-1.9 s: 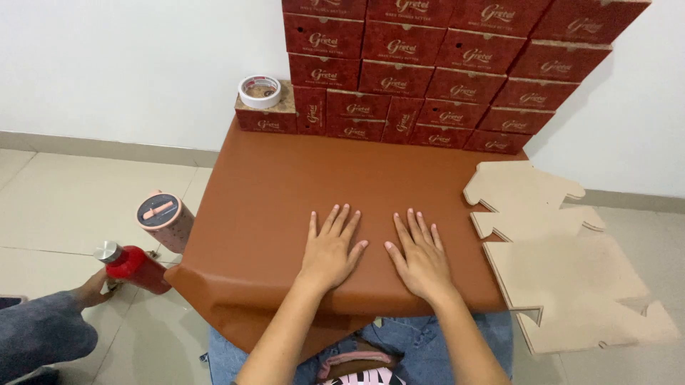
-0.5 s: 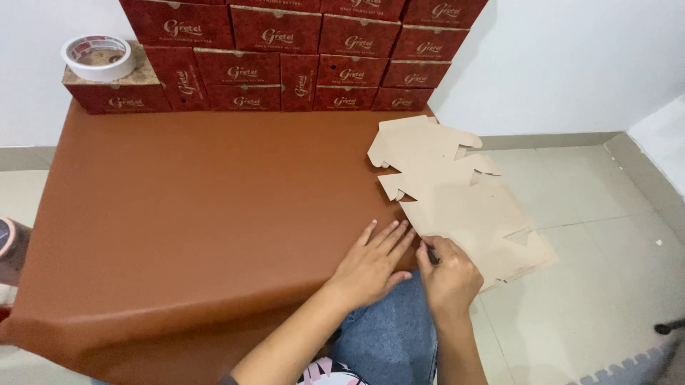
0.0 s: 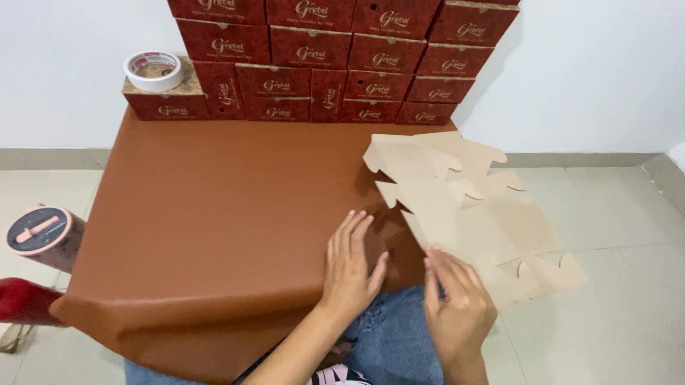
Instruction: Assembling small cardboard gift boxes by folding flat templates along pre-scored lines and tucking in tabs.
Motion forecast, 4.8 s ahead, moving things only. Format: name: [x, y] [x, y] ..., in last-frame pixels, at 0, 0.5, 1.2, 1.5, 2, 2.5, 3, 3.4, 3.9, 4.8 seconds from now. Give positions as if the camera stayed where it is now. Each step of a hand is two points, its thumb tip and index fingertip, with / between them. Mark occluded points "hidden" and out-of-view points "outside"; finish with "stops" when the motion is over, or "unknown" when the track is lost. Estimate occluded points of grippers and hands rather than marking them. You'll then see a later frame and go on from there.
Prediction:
die-cut cardboard gift box template, red printed outside and tan inside: [455, 219] [297, 227] [285, 216] [284, 214] [282, 210] [283, 204] [282, 205] [283, 204] [284, 237] [284, 207]
left hand: [385, 254]/[368, 216] [231, 258]/[238, 253] [180, 302]/[209, 253] [231, 308]/[243, 288] [238, 250]/[236, 237] [226, 253]/[243, 230] [261, 280]/[241, 230] [277, 303]/[269, 240] [198, 306]/[231, 284] [263, 234]/[271, 204]
right hand: [435, 270]/[431, 255] [261, 313]/[266, 270] [330, 294]/[306, 263] [336, 296]/[305, 263] [332, 244]/[335, 215] [259, 279]/[278, 232] [321, 257]/[337, 218] [330, 273]/[344, 222] [383, 281]/[358, 270] [327, 228]/[329, 203]

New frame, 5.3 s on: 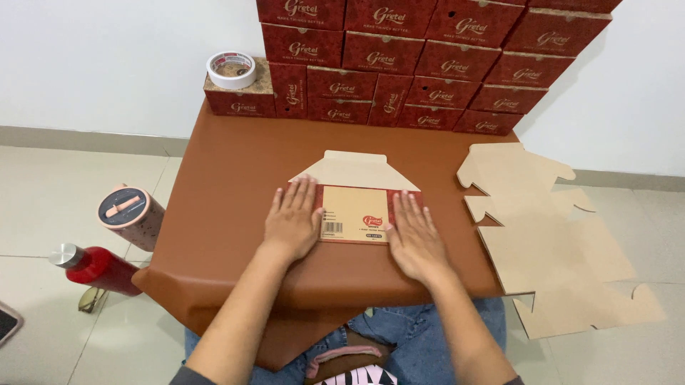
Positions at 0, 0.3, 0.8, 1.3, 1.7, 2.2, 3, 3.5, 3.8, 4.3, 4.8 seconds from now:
die-cut cardboard gift box template, red printed outside and tan inside: [354, 204] [356, 204] [352, 205] [357, 175] [354, 242] [353, 210] [349, 213] [349, 212] [348, 208] [350, 217] [352, 214]
left hand: [320, 209]/[313, 181] [346, 221]/[344, 193] [328, 198]/[298, 166] [303, 176]/[304, 165] [293, 269]/[310, 256] [305, 207]/[294, 192] [333, 208]/[321, 182] [325, 213]/[311, 184] [325, 206]/[308, 179] [335, 203]/[328, 179] [336, 199]/[328, 178]
right hand: [389, 225]/[397, 197] [367, 228]/[372, 199] [388, 210]/[401, 182] [414, 186]/[406, 157] [423, 256]/[385, 246] [390, 202]/[395, 187] [361, 207]/[370, 187] [316, 193]/[316, 175] [367, 186]/[366, 165] [369, 195]/[364, 178] [382, 201]/[372, 179]

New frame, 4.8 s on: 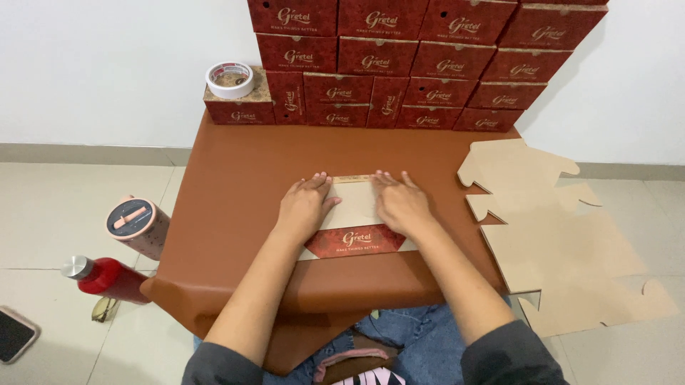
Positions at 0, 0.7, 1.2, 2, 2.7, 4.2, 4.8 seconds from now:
die-cut cardboard gift box template, red printed outside and tan inside: [354, 216] [320, 230] [336, 228] [346, 221] [365, 217] [378, 219] [380, 220]
left hand: [337, 201]/[329, 181] [289, 240]/[263, 238] [268, 241]/[259, 237] [231, 244]/[227, 247] [306, 227]/[291, 199] [342, 240]/[323, 208] [338, 193]/[319, 170]
right hand: [384, 201]/[374, 180] [328, 291]/[328, 247] [399, 264]/[403, 245] [442, 234]/[440, 225] [324, 280]/[327, 248] [367, 249]/[359, 224] [368, 250]/[359, 225]

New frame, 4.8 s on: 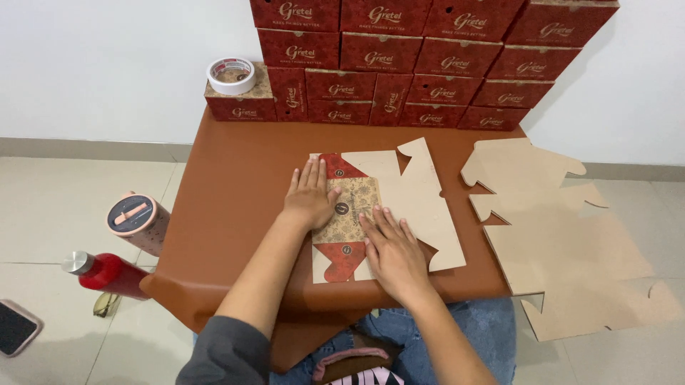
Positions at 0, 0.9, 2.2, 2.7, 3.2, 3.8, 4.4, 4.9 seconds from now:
die-cut cardboard gift box template, red printed outside and tan inside: [382, 214] [372, 209] [338, 211] [337, 213] [338, 216] [344, 221] [342, 210] [319, 221]
left hand: [340, 186]/[322, 163] [335, 250]/[319, 222] [349, 277]/[337, 236] [336, 284]/[332, 246] [322, 303]/[328, 267] [321, 269]/[319, 270] [345, 244]/[343, 245] [354, 281]/[351, 278]
right hand: [369, 243]/[360, 218] [444, 250]/[438, 243] [349, 267]/[341, 251] [387, 252]/[391, 219] [354, 274]/[339, 258] [404, 303]/[403, 305] [385, 267]/[394, 268] [425, 278]/[409, 263]

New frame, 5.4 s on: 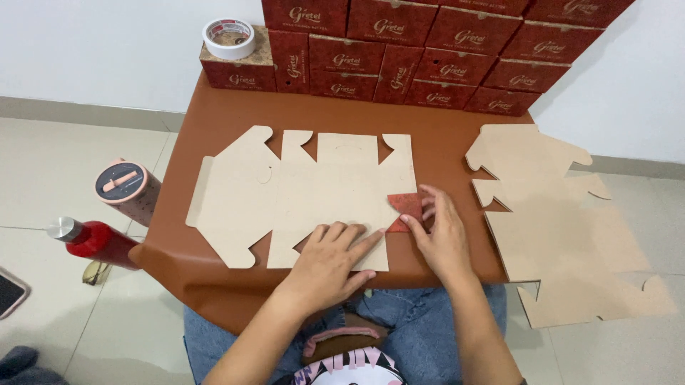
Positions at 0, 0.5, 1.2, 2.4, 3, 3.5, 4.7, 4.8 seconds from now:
left hand: [374, 273]/[378, 236] [383, 273]/[383, 234] [318, 259]/[327, 234] [294, 222]/[322, 204] [303, 241]/[307, 224] [301, 226]/[312, 217] [236, 240]/[249, 234] [223, 238]/[249, 235]
right hand: [407, 216]/[421, 188] [395, 248]/[391, 231] [395, 252]/[386, 240] [320, 251]/[313, 225] [351, 250]/[343, 222] [317, 271]/[311, 235] [301, 251]/[284, 234] [288, 263]/[281, 234]

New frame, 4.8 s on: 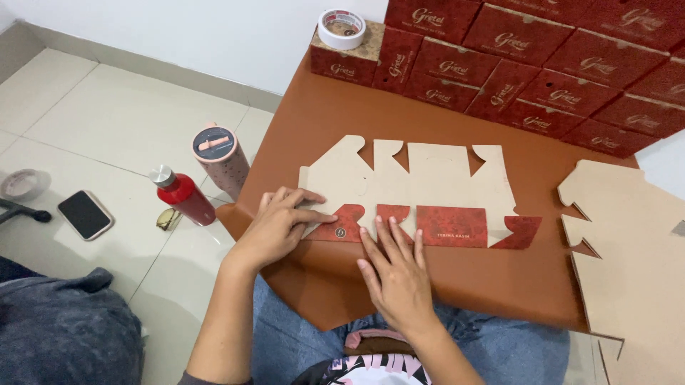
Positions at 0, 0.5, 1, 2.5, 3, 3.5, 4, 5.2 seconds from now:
die-cut cardboard gift box template, red printed outside and tan inside: [409, 195] [411, 196] [372, 200] [409, 192] [408, 192] [411, 192] [404, 186] [426, 197]
left hand: [306, 222]/[328, 225] [292, 218]/[324, 210] [239, 218]/[258, 198] [444, 249]/[454, 238] [442, 246]/[454, 229] [423, 257]/[435, 223] [423, 211]/[423, 201] [405, 273]/[409, 212]
right hand: [361, 260]/[359, 230] [313, 244]/[315, 232] [373, 294]/[372, 287] [495, 235]/[494, 220] [502, 259]/[498, 242] [510, 259]/[511, 245] [466, 252]/[500, 215] [471, 256]/[460, 232]

